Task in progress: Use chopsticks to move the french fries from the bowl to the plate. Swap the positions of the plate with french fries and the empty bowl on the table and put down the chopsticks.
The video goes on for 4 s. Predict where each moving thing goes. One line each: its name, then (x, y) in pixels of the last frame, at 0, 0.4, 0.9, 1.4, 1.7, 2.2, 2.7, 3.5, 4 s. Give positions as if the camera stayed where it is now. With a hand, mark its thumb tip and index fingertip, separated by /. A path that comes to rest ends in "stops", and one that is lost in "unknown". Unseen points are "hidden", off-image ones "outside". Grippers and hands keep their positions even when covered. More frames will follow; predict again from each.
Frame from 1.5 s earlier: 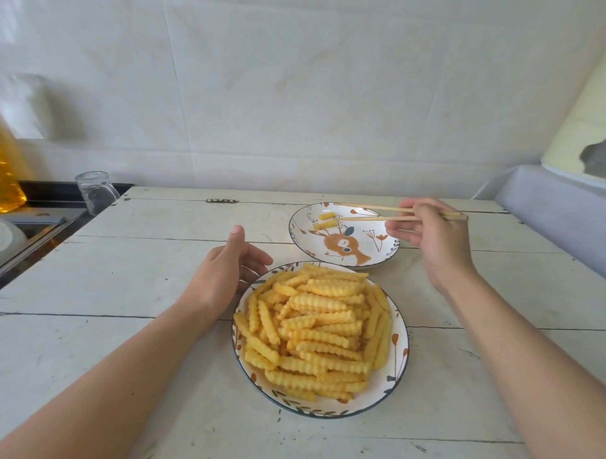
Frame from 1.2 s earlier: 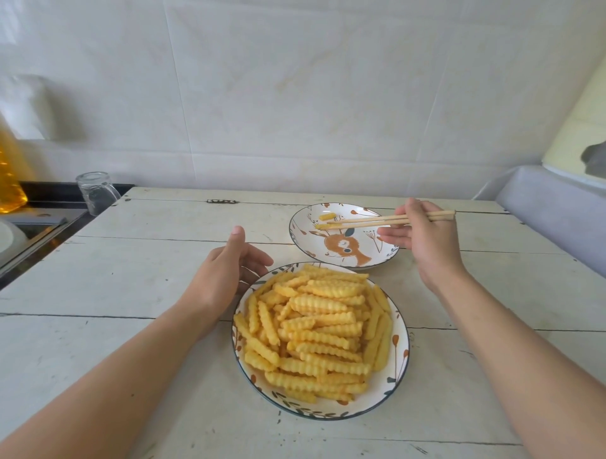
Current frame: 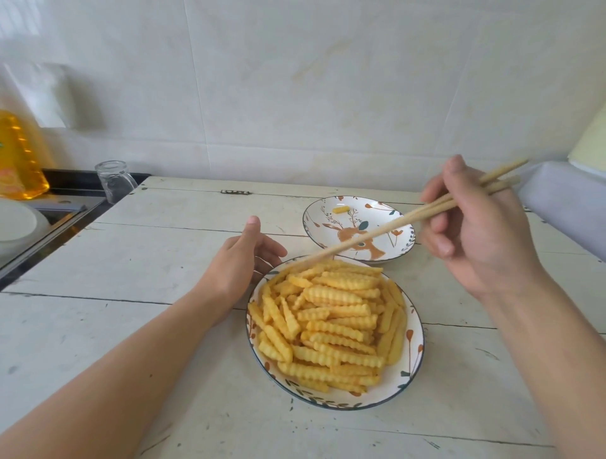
pair of wooden chopsticks: (402, 220) (416, 209) (405, 208) (466, 212) (420, 244) (542, 231) (434, 311) (494, 332) (530, 190)
patterned plate of french fries: (335, 331) (335, 331) (335, 331) (335, 331) (335, 331) (335, 331) (339, 328) (293, 235) (292, 228)
shallow bowl with deer design: (359, 229) (359, 229) (359, 229) (359, 229) (359, 229) (359, 229) (360, 227) (412, 236) (439, 242)
short crinkle-cut fry: (341, 209) (341, 209) (354, 219) (315, 276) hidden hidden hidden hidden hidden
left hand: (251, 217)/(284, 257) (251, 217)/(285, 256) (251, 216)/(285, 255) (252, 218)/(284, 258) (246, 216)/(280, 256) (230, 264)/(240, 285) (252, 324)/(277, 344) (234, 250)/(254, 255) (228, 249)/(234, 244)
right hand: (451, 158)/(430, 200) (439, 194)/(420, 205) (426, 186)/(408, 205) (530, 143)/(511, 190) (455, 187)/(436, 230) (576, 143)/(594, 163) (419, 251)/(397, 252) (470, 266)/(448, 262) (575, 144)/(517, 163)

